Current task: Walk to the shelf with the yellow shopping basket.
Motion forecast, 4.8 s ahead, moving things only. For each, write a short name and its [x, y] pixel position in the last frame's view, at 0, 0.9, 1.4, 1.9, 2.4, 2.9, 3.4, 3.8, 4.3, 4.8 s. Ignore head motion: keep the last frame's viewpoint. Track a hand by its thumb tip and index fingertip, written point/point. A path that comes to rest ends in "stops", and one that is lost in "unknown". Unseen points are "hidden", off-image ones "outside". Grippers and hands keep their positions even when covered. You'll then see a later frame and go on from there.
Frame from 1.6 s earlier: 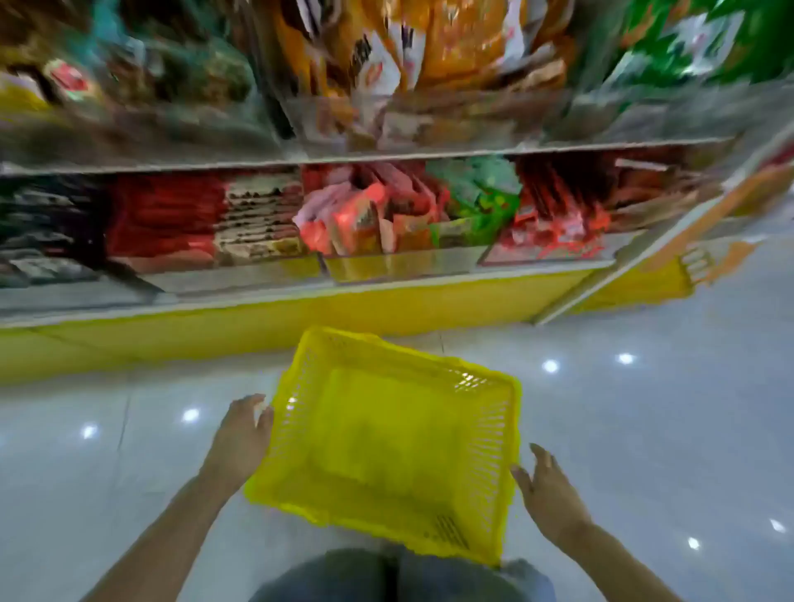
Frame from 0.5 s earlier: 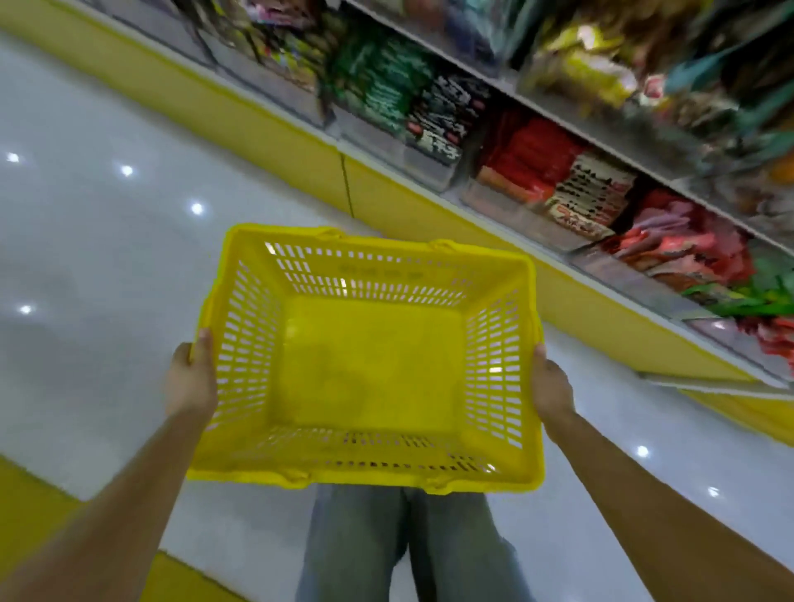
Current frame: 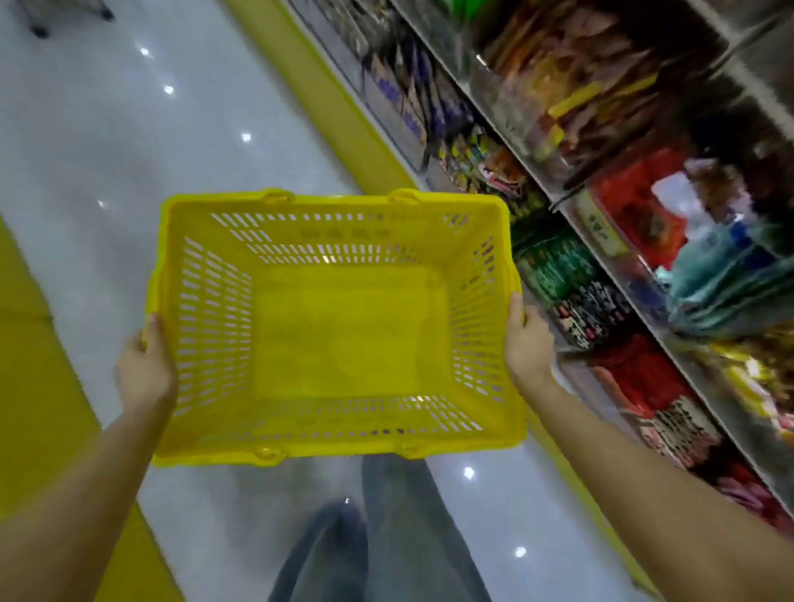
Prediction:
yellow shopping basket: [341, 328] [92, 26] outside outside outside outside outside outside outside outside
left hand: [149, 317]/[164, 346] outside outside outside outside outside outside outside outside outside
right hand: [518, 295]/[508, 310] outside outside outside outside outside outside outside outside outside

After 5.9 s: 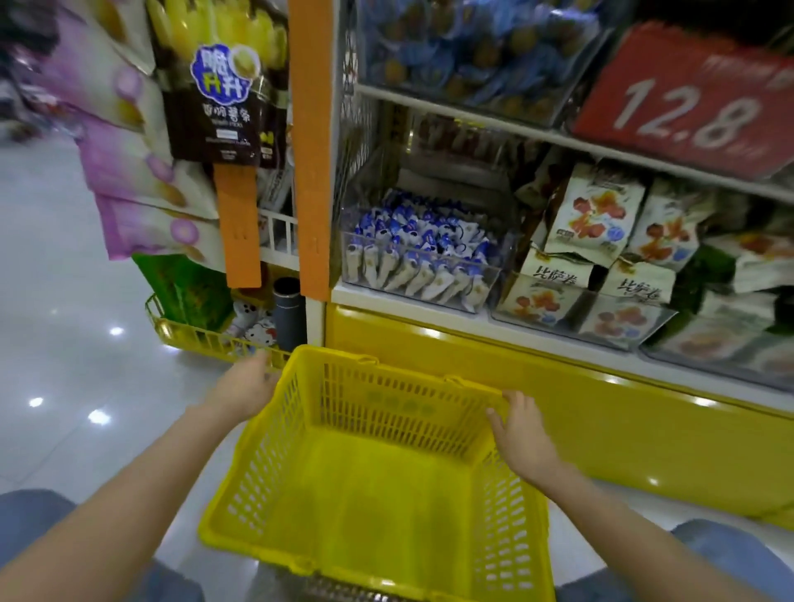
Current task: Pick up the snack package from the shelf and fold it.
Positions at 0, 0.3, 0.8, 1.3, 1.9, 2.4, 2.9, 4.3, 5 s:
yellow shopping basket: [385, 490] [383, 445] stops
blue and white cookie packet: hidden hidden [362, 228] [371, 205] [386, 331] [383, 314] [399, 337] [403, 330] [408, 328]
left hand: [279, 370]/[269, 360] [355, 266]/[358, 235] [364, 258]/[372, 226] [348, 241]/[354, 239] [400, 332]/[399, 312] [358, 287]/[367, 303] [402, 322]/[401, 303] [385, 316]/[403, 314] [405, 328]/[407, 315]
right hand: [489, 404]/[505, 394] [434, 271]/[430, 258] [352, 226]/[352, 228] [396, 184]/[389, 184] [395, 309]/[394, 312] [382, 334]/[383, 324] [413, 322]/[407, 327] [389, 340]/[397, 307] [412, 329]/[405, 319]

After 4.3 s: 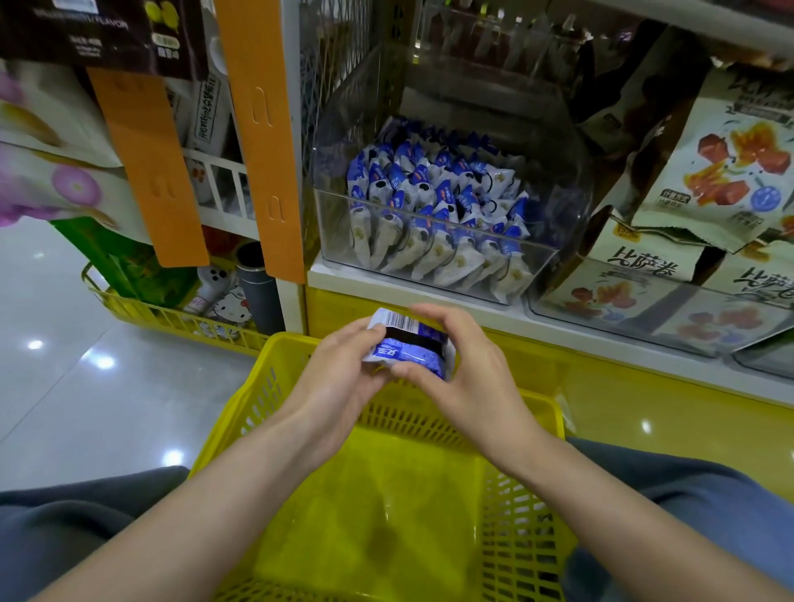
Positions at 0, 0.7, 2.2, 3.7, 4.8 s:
blue and white cookie packet: [409, 345] [417, 345] [414, 356] [330, 281] [355, 288]
blue and white cookie packet: [360, 226] [360, 226] [360, 226] [360, 226] [339, 299]
left hand: [383, 322]/[409, 318] [413, 347]/[416, 327] [408, 358]/[411, 333] [325, 268]/[334, 253] [353, 277]/[371, 269]
right hand: [387, 364]/[401, 310] [423, 346]/[412, 326] [421, 349]/[423, 330] [367, 150]/[361, 148] [345, 255]/[344, 259]

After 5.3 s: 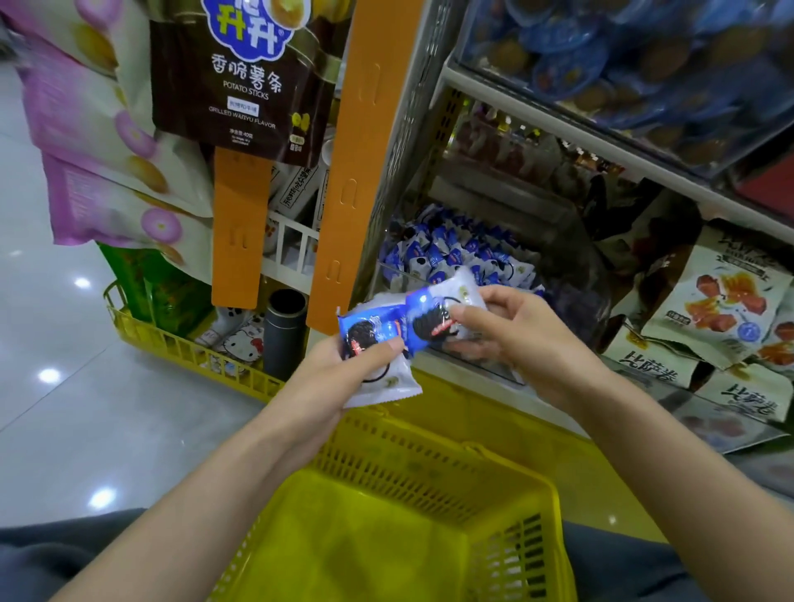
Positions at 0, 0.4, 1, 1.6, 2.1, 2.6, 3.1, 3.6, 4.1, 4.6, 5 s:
blue and white cookie packet: [443, 313] [412, 348] [377, 295] [347, 264] [369, 280] [409, 245] [389, 286] stops
blue and white cookie packet: [376, 354] [348, 338] [317, 312] [285, 286] [311, 299] [319, 308] [339, 309] [367, 323] [398, 366] [431, 380] [439, 388]
left hand: [402, 347]/[412, 333] [395, 352]/[372, 319] [374, 320]/[355, 270] [335, 283]/[323, 250] [356, 296]/[343, 265] [316, 283]/[325, 283] [335, 286]/[348, 288] [371, 308]/[374, 292] [391, 320]/[391, 353] [434, 384]/[427, 376] [420, 375]/[419, 371]
right hand: [445, 309]/[444, 304] [403, 369]/[399, 343] [418, 246]/[414, 259] [407, 257]/[399, 248] [390, 230]/[387, 255] [411, 243]/[422, 247] [378, 270]/[392, 269] [370, 281]/[369, 295] [397, 337]/[392, 335] [445, 351]/[438, 352] [464, 374]/[454, 391]

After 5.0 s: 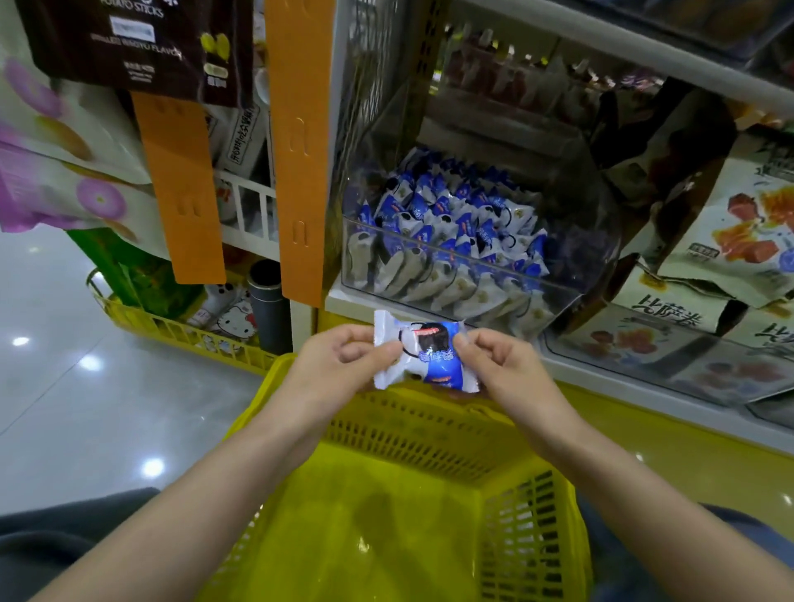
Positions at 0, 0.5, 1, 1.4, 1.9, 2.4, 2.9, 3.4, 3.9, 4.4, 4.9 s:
blue and white cookie packet: [424, 354] [427, 420] [418, 410] [423, 366] [393, 354] [408, 386] [409, 395] [411, 360] [429, 354] [330, 307] [306, 290]
left hand: [399, 342]/[399, 337] [411, 366]/[415, 366] [410, 359]/[410, 370] [444, 370]/[439, 356] [379, 327]/[387, 333] [425, 371]/[416, 348] [401, 362]/[407, 366] [394, 359]/[398, 359] [402, 354]/[421, 343] [322, 295]/[343, 296] [297, 277]/[309, 276]
right hand: [450, 336]/[439, 356] [416, 370]/[416, 361] [422, 364]/[424, 369] [419, 365]/[416, 360] [428, 354]/[410, 354] [414, 372]/[415, 369] [407, 377]/[419, 379] [403, 368]/[408, 338] [376, 384]/[402, 350] [375, 264]/[366, 236] [378, 220]/[396, 218]

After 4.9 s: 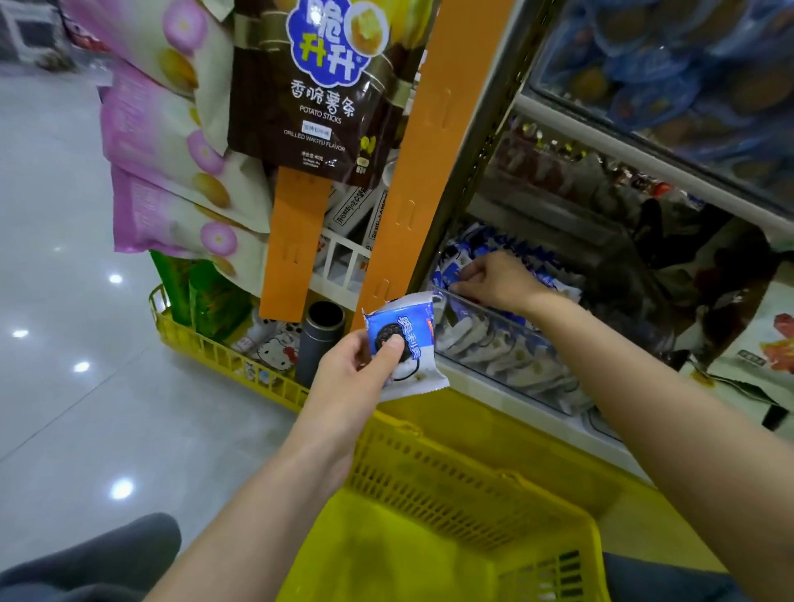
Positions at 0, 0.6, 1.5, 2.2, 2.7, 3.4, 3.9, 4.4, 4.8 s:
blue and white cookie packet: [404, 346] [400, 357] [468, 356] [452, 309] stops
blue and white cookie packet: hidden [486, 271] [431, 384] [393, 357] [408, 359] [477, 449] [483, 451] [479, 445] [481, 453]
left hand: [397, 334]/[407, 334] [393, 328]/[401, 341] [485, 399]/[449, 340] [411, 323]/[404, 305] [421, 337]/[418, 319] [484, 437]/[480, 430] [492, 428]/[477, 434] [475, 426]/[476, 438] [476, 410]/[482, 423]
right hand: [447, 285]/[460, 284] [509, 244]/[508, 247] [467, 346]/[460, 348] [446, 282]/[461, 295] [469, 263]/[460, 273] [492, 428]/[497, 448] [500, 438]/[496, 442] [497, 432]/[502, 445] [495, 433]/[501, 409]

